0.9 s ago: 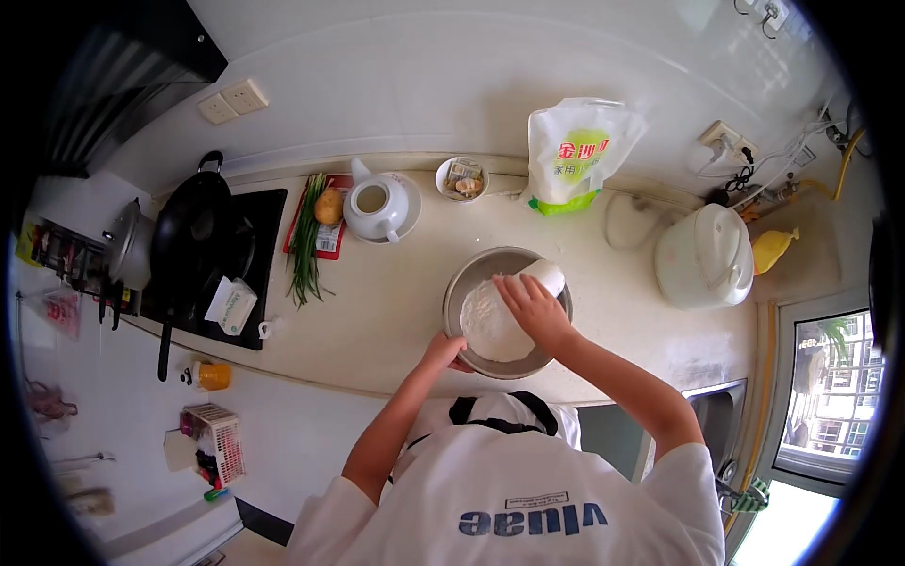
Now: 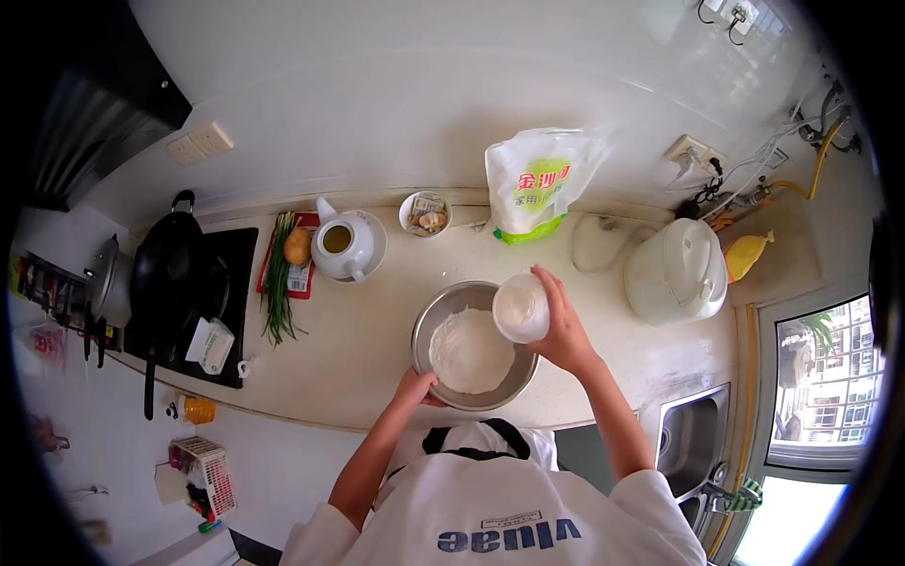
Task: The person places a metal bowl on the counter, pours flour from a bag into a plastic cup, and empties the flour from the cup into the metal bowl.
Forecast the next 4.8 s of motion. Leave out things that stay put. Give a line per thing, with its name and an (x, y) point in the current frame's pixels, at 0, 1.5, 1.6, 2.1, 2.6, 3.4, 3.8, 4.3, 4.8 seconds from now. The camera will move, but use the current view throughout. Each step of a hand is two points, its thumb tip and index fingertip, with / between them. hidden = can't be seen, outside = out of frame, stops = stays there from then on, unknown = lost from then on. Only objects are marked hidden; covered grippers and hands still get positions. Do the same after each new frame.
metal bowl: (475, 345) (494, 345) (494, 344) (480, 328) (481, 333) (482, 340) (486, 340) stops
translucent plastic cup: (522, 308) (597, 239) (597, 239) (597, 239) (597, 239) (605, 233) (608, 238) (541, 334) (532, 331)
left hand: (435, 380)/(437, 370) (437, 375)/(438, 375) (440, 374)/(442, 374) (420, 355)/(422, 349) (428, 345)/(429, 344) (440, 366)/(439, 372) (445, 364)/(442, 368) stops
right hand: (528, 335)/(545, 264) (560, 316)/(578, 318) (555, 325)/(570, 332) (543, 314)/(548, 329) (538, 319)/(541, 337) (585, 251)/(616, 246) (579, 276)/(609, 252) (537, 357)/(554, 313) (528, 359)/(538, 314)

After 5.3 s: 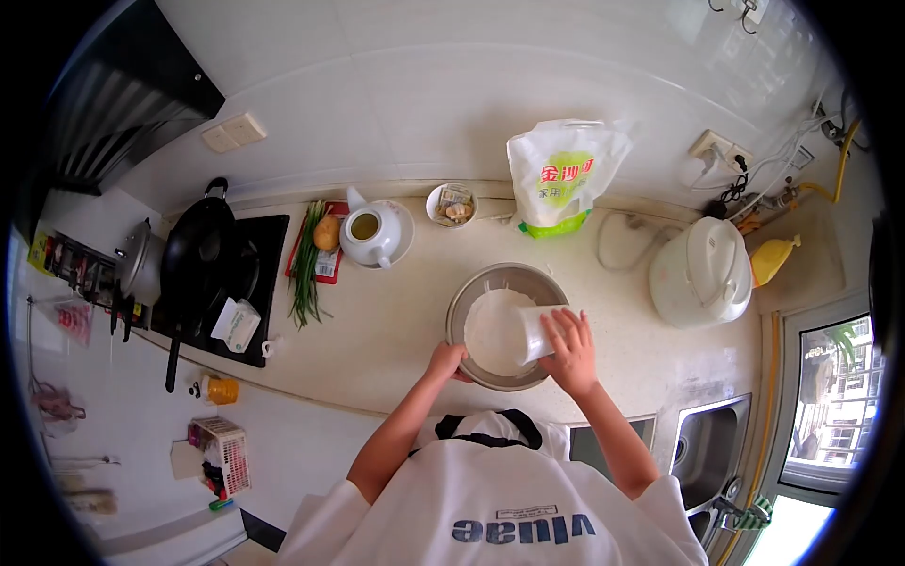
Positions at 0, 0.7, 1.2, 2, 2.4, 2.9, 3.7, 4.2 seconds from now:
translucent plastic cup: (543, 333) (555, 337) (553, 348) (545, 307) (556, 307) (547, 308) (543, 314) (559, 295)
right hand: (548, 354)/(549, 313) (558, 364)/(561, 323) (561, 368)/(576, 326) (550, 341)/(553, 297) (560, 342)/(559, 300) (564, 334)/(567, 292) (559, 340)/(560, 301) (560, 327)/(586, 290)

